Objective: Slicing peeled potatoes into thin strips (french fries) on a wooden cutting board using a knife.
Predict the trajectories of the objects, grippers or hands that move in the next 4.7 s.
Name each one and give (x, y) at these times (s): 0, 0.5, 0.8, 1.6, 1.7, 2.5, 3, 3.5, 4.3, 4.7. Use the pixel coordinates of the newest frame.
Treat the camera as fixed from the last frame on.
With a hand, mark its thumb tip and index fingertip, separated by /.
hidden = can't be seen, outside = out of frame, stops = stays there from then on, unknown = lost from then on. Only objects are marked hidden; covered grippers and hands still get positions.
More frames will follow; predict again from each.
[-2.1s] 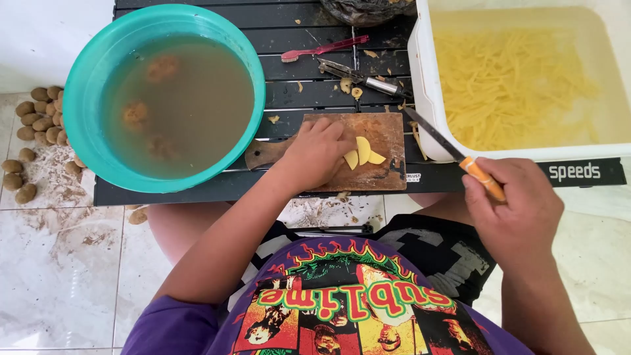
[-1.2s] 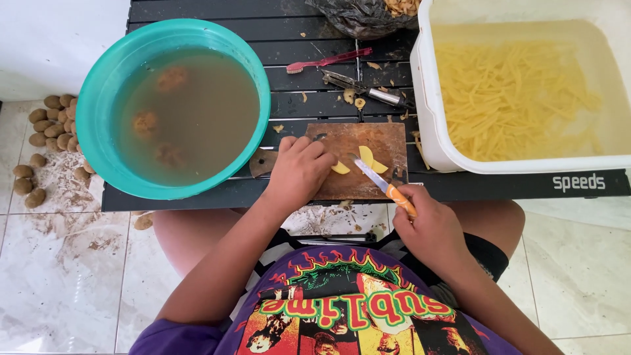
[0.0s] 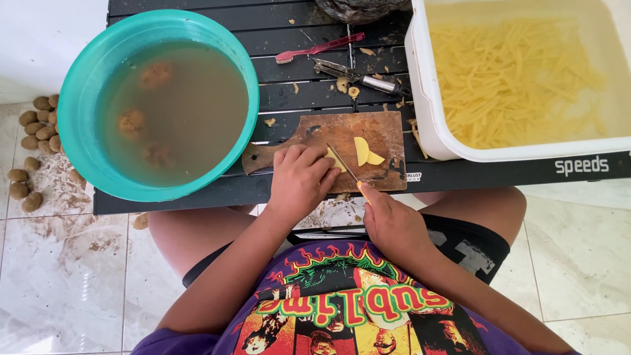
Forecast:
orange-handled knife: (358, 182) (357, 183) (356, 183) (355, 183) (355, 182) (358, 184) (371, 189) (358, 179) (355, 182) (361, 189)
left hand: (339, 168)/(333, 163) (338, 168)/(333, 163) (336, 168)/(333, 163) (336, 168)/(332, 163) (336, 167)/(332, 163) (336, 167)/(335, 154) (339, 170)/(325, 153) (335, 168)/(330, 165) stops
right hand: (368, 206)/(364, 184) (366, 206)/(361, 186) (365, 205)/(362, 185) (366, 205)/(360, 184) (366, 204)/(359, 183) (373, 204)/(364, 184) (382, 209)/(378, 189) (371, 202)/(365, 182) (363, 203)/(358, 184) (371, 210)/(367, 192)

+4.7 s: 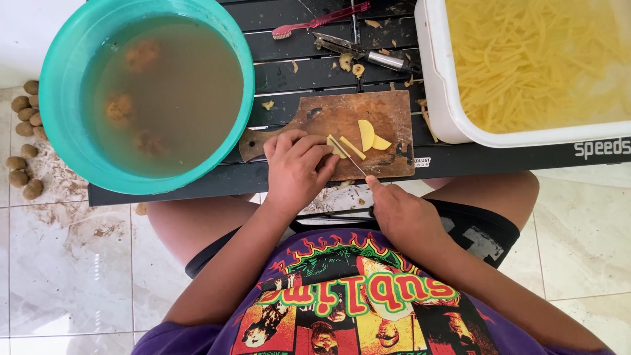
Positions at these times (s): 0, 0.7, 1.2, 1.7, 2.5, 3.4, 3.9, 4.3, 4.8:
right hand: (376, 198)/(372, 179) (374, 197)/(366, 175) (370, 201)/(363, 177) (368, 192)/(362, 169) (373, 200)/(367, 177) (371, 200)/(366, 178) (365, 194)/(359, 168) (379, 207)/(372, 188) (377, 200)/(360, 184)

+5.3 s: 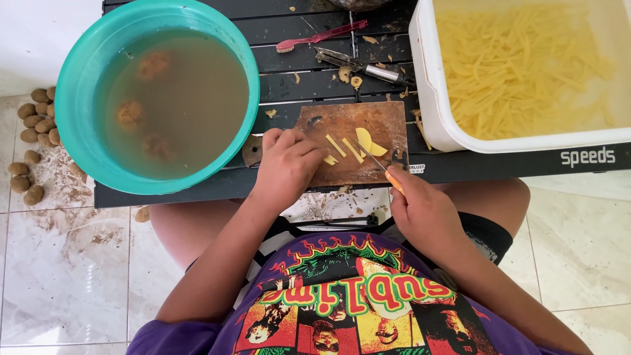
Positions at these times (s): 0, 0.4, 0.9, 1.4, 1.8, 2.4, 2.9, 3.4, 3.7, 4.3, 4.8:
orange-handled knife: (386, 173) (380, 179) (382, 171) (391, 170) (614, 67) (479, 141) (421, 155) (380, 151) (374, 152) (356, 155) (360, 168)
yellow potato slice: (339, 151) (335, 153) (340, 156) (349, 150) (501, 45) hidden hidden hidden hidden hidden hidden
yellow potato slice: (364, 139) (364, 139) (364, 139) (364, 139) (364, 139) (365, 142) (356, 145) (338, 142) stops
left hand: (325, 151)/(327, 153) (328, 150)/(319, 140) (332, 152)/(333, 149) (318, 145)/(320, 139) (317, 157)/(317, 145) (350, 151)/(360, 129) (353, 136)/(353, 134) (339, 157)/(333, 144) (337, 153)/(333, 145) stops
right hand: (397, 192)/(388, 167) (394, 196)/(387, 177) (394, 180)/(391, 166) (407, 185)/(404, 168) (626, 89)/outside (489, 163)/(504, 143) (425, 172)/(432, 153) (372, 237)/(381, 163) (374, 170)/(380, 153) (359, 173)/(360, 158) (361, 188)/(363, 175)

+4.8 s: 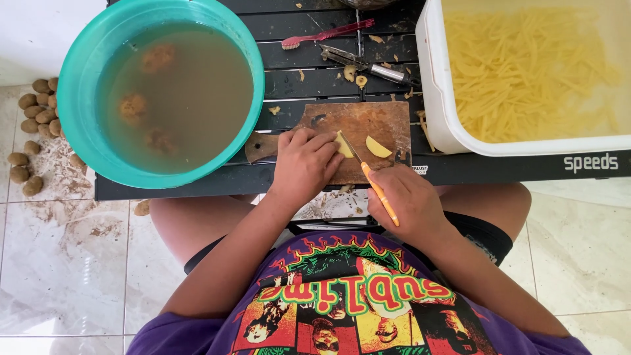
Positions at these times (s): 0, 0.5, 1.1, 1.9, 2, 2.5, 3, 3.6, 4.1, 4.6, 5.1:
orange-handled knife: (366, 170) (381, 194) (389, 176) (388, 174) (382, 170) (365, 165) (365, 163) (380, 191) (386, 179) (370, 167) (364, 170)
right hand: (366, 190)/(369, 177) (382, 219)/(385, 204) (394, 192)/(397, 176) (392, 192)/(395, 175) (383, 188)/(387, 170) (366, 181)/(368, 164) (367, 184)/(368, 170) (381, 216)/(384, 199) (389, 196)/(391, 180) (371, 185)/(374, 168) (365, 189)/(369, 174)

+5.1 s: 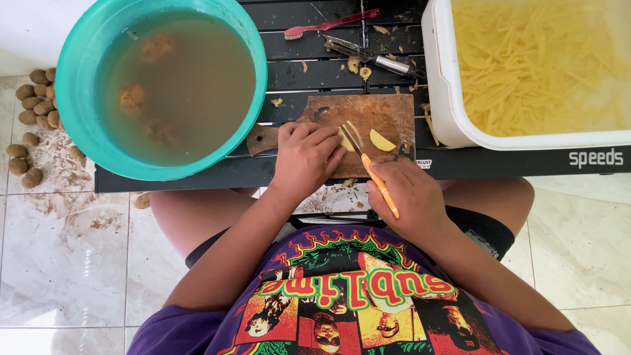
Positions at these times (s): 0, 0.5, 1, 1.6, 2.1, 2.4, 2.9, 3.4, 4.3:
orange-handled knife: (367, 163) (380, 183) (388, 173) (388, 172) (367, 160) (363, 160) (370, 175) (383, 183) (386, 172)
right hand: (367, 182)/(372, 166) (381, 208)/(385, 193) (396, 191)/(395, 173) (395, 190)/(396, 172) (368, 179)/(371, 161) (361, 180)/(365, 162) (370, 195)/(373, 179) (388, 204)/(391, 187) (390, 189)/(393, 174)

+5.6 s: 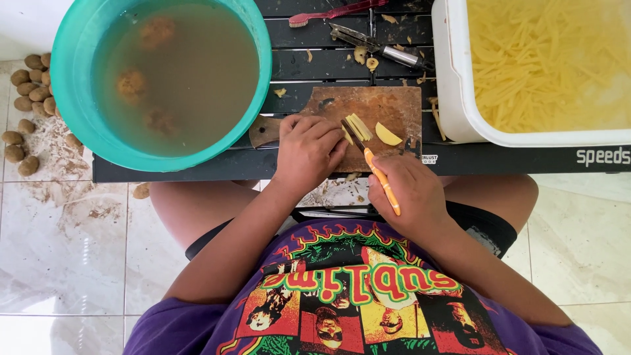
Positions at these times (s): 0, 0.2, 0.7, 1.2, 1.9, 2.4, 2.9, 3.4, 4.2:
orange-handled knife: (370, 157) (372, 163) (377, 178) (390, 172) (395, 162) (418, 145) (424, 150) (423, 148) (409, 148)
left hand: (347, 134)/(345, 133) (347, 135)/(344, 134) (346, 134)/(345, 135) (346, 137)/(345, 134) (344, 137)/(340, 139) (346, 139)/(345, 137) (346, 139)/(345, 135) (346, 139)/(346, 134) (344, 142)/(359, 107)
right hand: (366, 176)/(371, 161) (370, 184)/(376, 170) (378, 201)/(381, 185) (397, 192)/(399, 174) (399, 180)/(404, 163) (435, 153)/(432, 144) (446, 156)/(445, 145) (443, 151)/(443, 141) (435, 150)/(431, 139)

